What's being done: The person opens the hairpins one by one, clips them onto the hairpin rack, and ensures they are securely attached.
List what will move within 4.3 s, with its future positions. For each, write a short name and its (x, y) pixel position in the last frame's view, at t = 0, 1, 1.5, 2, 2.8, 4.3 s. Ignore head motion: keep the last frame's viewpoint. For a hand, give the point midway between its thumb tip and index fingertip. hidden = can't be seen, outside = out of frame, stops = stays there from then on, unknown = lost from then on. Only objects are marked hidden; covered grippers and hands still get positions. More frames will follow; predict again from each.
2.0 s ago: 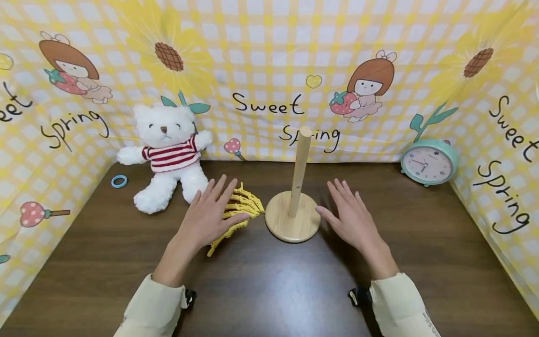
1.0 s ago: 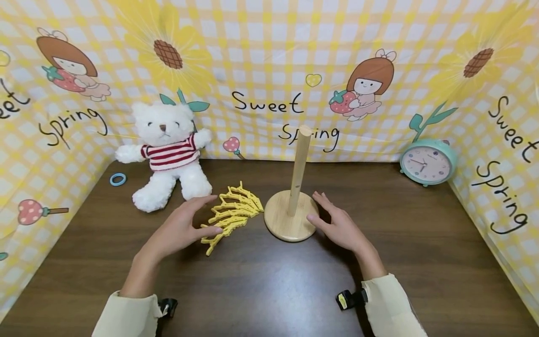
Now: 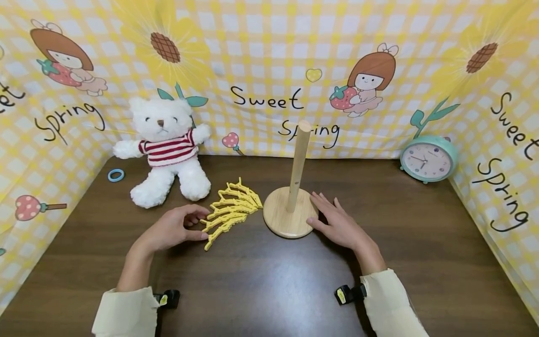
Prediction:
yellow hair clip: (226, 217) (226, 213) (226, 212) (224, 211) (243, 193) (259, 180)
left hand: (203, 223) (199, 215) (203, 214) (201, 209) (217, 197) (235, 191)

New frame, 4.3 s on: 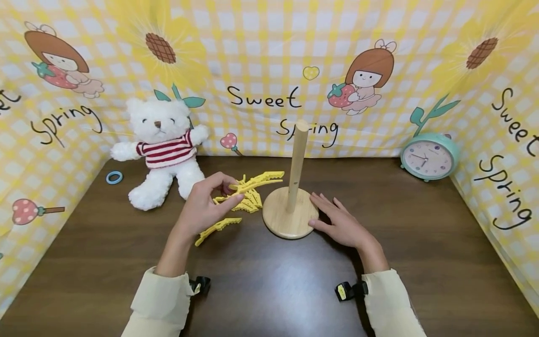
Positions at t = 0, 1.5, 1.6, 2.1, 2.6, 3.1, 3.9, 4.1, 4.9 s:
yellow hair clip: (257, 181) (287, 183) stops
left hand: (233, 192) (266, 193) (267, 192) (267, 193) (267, 191) (260, 188) (220, 199) (211, 201) (201, 225)

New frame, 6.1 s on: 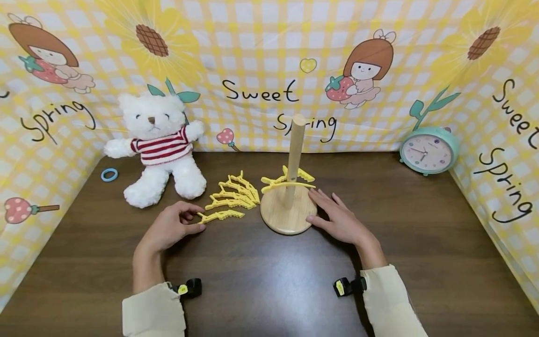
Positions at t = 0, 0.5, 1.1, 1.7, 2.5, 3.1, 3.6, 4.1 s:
yellow hair clip: (221, 215) (222, 204) (233, 176) (254, 170) (265, 177) (284, 174) stops
left hand: (197, 217) (197, 207) (205, 180) (226, 179) (239, 192) (261, 183) stops

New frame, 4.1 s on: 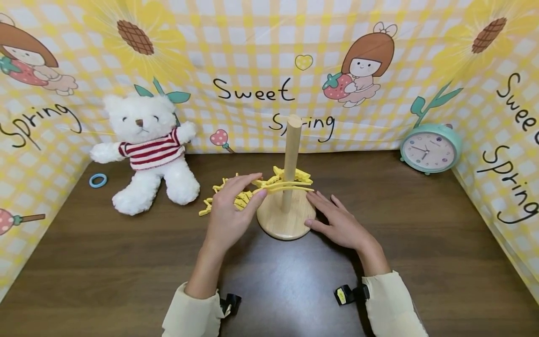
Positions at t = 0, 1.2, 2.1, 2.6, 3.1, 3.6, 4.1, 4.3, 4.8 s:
yellow hair clip: (228, 209) (228, 209) (227, 209) (228, 208) (225, 199) (227, 177) (236, 167) (241, 166) (252, 166)
left hand: (256, 184) (204, 194) (200, 206) (201, 207) (196, 198) (195, 180) (203, 174) (208, 174) (219, 174)

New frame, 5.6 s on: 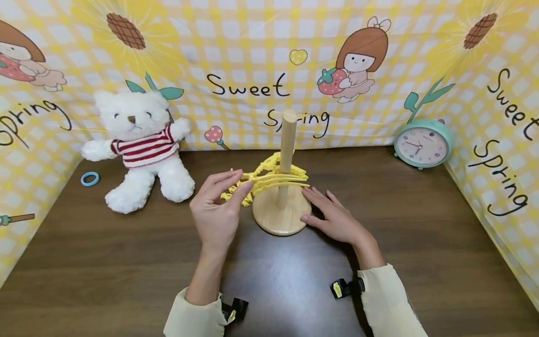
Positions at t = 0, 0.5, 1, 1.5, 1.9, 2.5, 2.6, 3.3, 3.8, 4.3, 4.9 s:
left hand: (238, 177) (243, 177) (246, 177) (245, 176) (246, 177) (249, 174) (250, 174) (248, 171) (219, 174) (208, 182) (207, 189)

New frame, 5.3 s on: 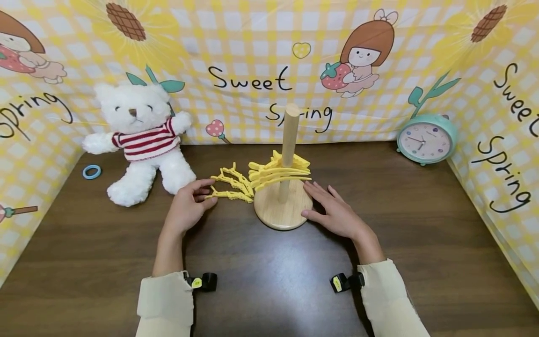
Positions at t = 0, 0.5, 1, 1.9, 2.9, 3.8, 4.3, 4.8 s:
yellow hair clip: (230, 195) (229, 196) (227, 186) (233, 156) (246, 147) (283, 156) (284, 159) (285, 161)
left hand: (208, 190) (205, 193) (203, 180) (204, 160) (219, 157) (255, 163) stops

